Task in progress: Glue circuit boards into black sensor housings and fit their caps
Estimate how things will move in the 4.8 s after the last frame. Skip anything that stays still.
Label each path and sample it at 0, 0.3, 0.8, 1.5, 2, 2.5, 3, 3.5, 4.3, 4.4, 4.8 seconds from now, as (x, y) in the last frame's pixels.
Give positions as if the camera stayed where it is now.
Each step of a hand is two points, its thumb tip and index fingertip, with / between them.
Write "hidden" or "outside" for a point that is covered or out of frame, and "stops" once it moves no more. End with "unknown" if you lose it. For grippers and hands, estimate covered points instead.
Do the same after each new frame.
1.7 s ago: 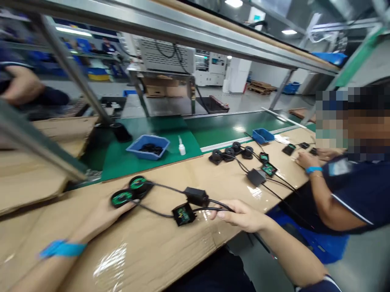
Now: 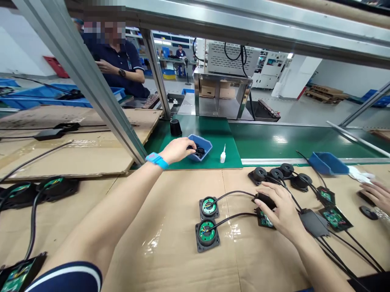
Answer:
black sensor housing with cable and circuit box: (207, 234) (207, 234) (207, 234) (207, 234) (208, 233) (204, 238) (204, 249) stops
small white glue bottle: (223, 157) (223, 157) (223, 156) (246, 181) (254, 192) (245, 196) (238, 216) (233, 225) (230, 224) stops
black slotted ring cap: hidden hidden hidden (183, 190) (181, 208) stops
left hand: (196, 152)/(195, 150) (197, 152)/(197, 149) (198, 143)/(198, 141) (191, 201)/(191, 189) (208, 252)/(203, 216) (205, 245)/(206, 220) (205, 255)/(204, 234) stops
right hand: (258, 201)/(257, 192) (237, 172)/(236, 169) (217, 160)/(219, 155) (243, 175)/(240, 179) (256, 185)/(256, 188) (255, 185)/(247, 192) (239, 220)/(240, 218) (227, 237)/(233, 222) (223, 236)/(231, 225) stops

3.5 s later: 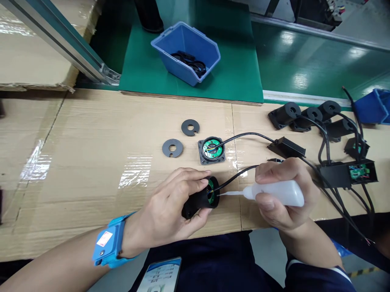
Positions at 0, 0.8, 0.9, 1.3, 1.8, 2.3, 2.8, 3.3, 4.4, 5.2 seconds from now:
black sensor housing with cable and circuit box: (202, 197) (201, 197) (201, 197) (201, 197) (200, 196) (208, 194) (215, 198) (217, 201) (210, 193) (215, 195)
small white glue bottle: (275, 193) (270, 193) (270, 193) (268, 193) (265, 197) (285, 178) (264, 182) (266, 181) (238, 69) (244, 72)
black slotted ring cap: (172, 148) (172, 148) (172, 148) (172, 148) (172, 148) (172, 148) (172, 148) (172, 148) (163, 143) (197, 195)
left hand: (207, 205)/(208, 186) (207, 205)/(208, 184) (207, 205)/(208, 184) (206, 206)/(206, 184) (207, 208)/(204, 181) (211, 213)/(211, 164) (214, 213)/(219, 165) (215, 214)/(222, 167) (161, 152)/(161, 149) (200, 216)/(201, 207)
right hand: (249, 201)/(263, 181) (245, 203)/(258, 185) (244, 204)/(258, 185) (242, 201)/(256, 185) (240, 203)/(255, 189) (274, 182)/(270, 174) (235, 191)/(254, 183) (240, 189)/(255, 180) (229, 76)/(244, 57) (243, 195)/(246, 192)

